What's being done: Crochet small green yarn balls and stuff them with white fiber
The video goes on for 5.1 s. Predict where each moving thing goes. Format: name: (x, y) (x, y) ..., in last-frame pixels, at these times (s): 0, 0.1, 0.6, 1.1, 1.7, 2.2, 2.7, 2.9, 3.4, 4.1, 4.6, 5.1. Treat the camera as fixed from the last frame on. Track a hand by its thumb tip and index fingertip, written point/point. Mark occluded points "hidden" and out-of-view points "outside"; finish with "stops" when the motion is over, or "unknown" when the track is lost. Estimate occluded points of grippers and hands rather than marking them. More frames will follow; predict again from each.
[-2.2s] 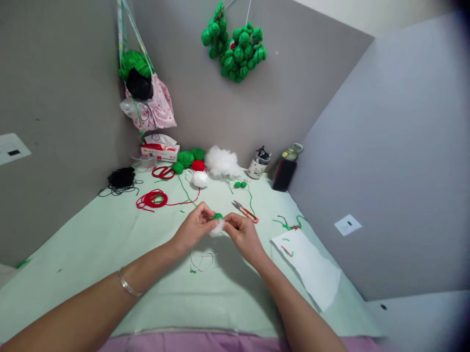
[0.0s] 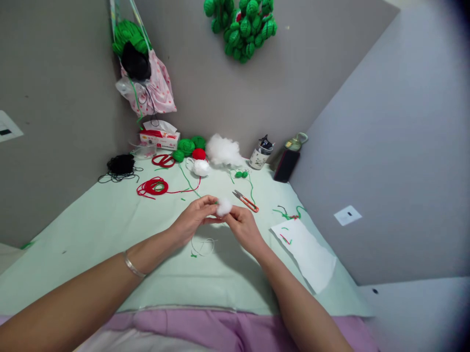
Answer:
small green crocheted ball: hidden hidden hidden (222, 202) (215, 201) (220, 203) (213, 200) (216, 202) (220, 202) (220, 203) (221, 205) (218, 208)
small tuft of white fiber: (223, 207) (223, 207) (216, 211) (219, 213) (214, 212) (218, 213) (212, 211) (214, 214) (218, 214) (214, 214) (217, 216) (213, 219)
left hand: (222, 206)/(221, 207) (222, 207)/(220, 208) (216, 210)/(212, 207) (222, 205)/(218, 205) (214, 205)/(210, 201) (221, 208)/(214, 205) (213, 199)/(206, 199) (218, 202)/(210, 202) (221, 204)/(215, 203) (221, 204)/(212, 204) (226, 212)/(212, 207) (219, 210)/(210, 208)
right hand: (223, 214)/(223, 224) (222, 217)/(222, 225) (223, 206)/(217, 225) (224, 211)/(229, 222) (218, 207)/(221, 225) (222, 209)/(229, 220) (224, 207)/(224, 215) (228, 205)/(234, 216) (220, 207)/(229, 219) (221, 211)/(227, 220) (222, 211)/(229, 220) (219, 219)/(224, 224)

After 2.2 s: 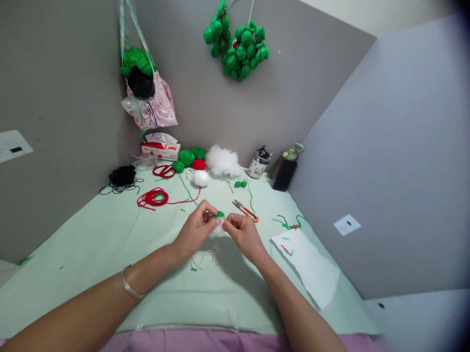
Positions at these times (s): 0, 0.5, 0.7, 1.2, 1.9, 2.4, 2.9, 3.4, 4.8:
small tuft of white fiber: (218, 225) (212, 222) (214, 226) (218, 226) (214, 226) (217, 228) (214, 231) (226, 221) (222, 213)
left hand: (221, 219)/(214, 217) (213, 211)/(207, 210) (218, 214)/(210, 213) (221, 216)/(215, 215) (221, 215)/(212, 216) (226, 224)/(213, 218) (219, 222)/(210, 219) (223, 217)/(220, 219) (223, 219)/(216, 216)
right hand: (222, 221)/(229, 232) (224, 218)/(224, 227) (228, 218)/(233, 228) (220, 219)/(229, 230) (221, 223)/(227, 231) (222, 222)/(230, 232) (219, 231)/(225, 236) (228, 213)/(237, 228) (222, 217)/(223, 230)

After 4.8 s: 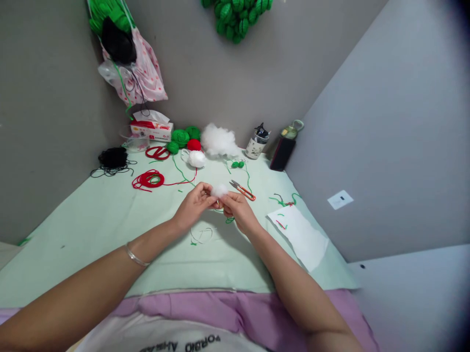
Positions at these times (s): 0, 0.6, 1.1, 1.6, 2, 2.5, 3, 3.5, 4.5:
small tuft of white fiber: (219, 191) (210, 193) (220, 198) (213, 202) (219, 198) (210, 202) (219, 200) (220, 202) (222, 197)
right hand: (219, 195)/(221, 207) (214, 198)/(214, 211) (222, 197)/(228, 209) (212, 202)/(216, 216) (222, 194)/(231, 208) (212, 204)/(214, 217) (225, 190)/(225, 193) (222, 198)/(230, 207) (226, 193)/(233, 203)

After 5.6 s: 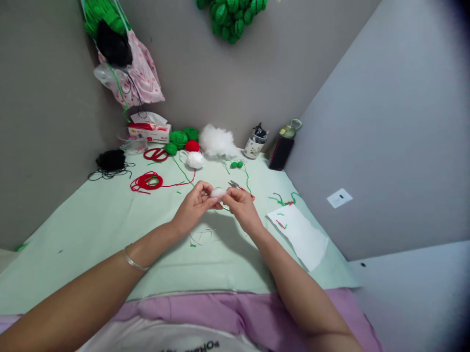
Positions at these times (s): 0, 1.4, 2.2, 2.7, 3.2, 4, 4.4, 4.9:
left hand: (222, 198)/(212, 195) (214, 197)/(205, 194) (220, 201)/(209, 197) (216, 196)/(203, 197) (219, 194)/(207, 196) (215, 194)/(201, 194) (213, 192)/(200, 193) (214, 186)/(206, 195)
right hand: (221, 195)/(229, 204) (214, 202)/(213, 210) (216, 197)/(223, 209) (216, 200)/(218, 212) (218, 198)/(223, 206) (218, 197)/(218, 204) (219, 199)/(222, 191) (218, 199)/(220, 204)

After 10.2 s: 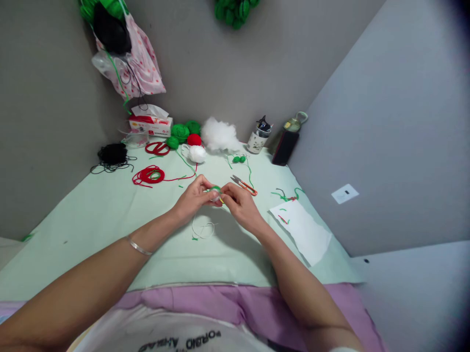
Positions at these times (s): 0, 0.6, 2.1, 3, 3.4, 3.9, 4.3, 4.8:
small green crocheted ball: (216, 190) (216, 192) (215, 184) (173, 160) (120, 139) (200, 178) (204, 181) (207, 185)
small tuft of white fiber: (217, 195) hidden (217, 189) hidden hidden (201, 184) (204, 187) (208, 191)
yellow-handled crochet hook: (220, 202) (220, 202) (220, 202) (220, 202) (223, 199) (221, 190) (215, 191) (217, 193)
left hand: (222, 192)/(209, 190) (218, 194)/(218, 189) (218, 185)/(218, 180) (180, 160)/(181, 156) (129, 134)/(130, 134) (206, 181)/(210, 176) (208, 184)/(212, 179) (210, 189)/(214, 184)
right hand: (222, 196)/(220, 200) (217, 198)/(221, 204) (217, 187)/(219, 201) (224, 194)/(219, 192) (237, 204)/(230, 204) (220, 190)/(212, 197) (216, 194)/(210, 199) (215, 193)/(211, 205)

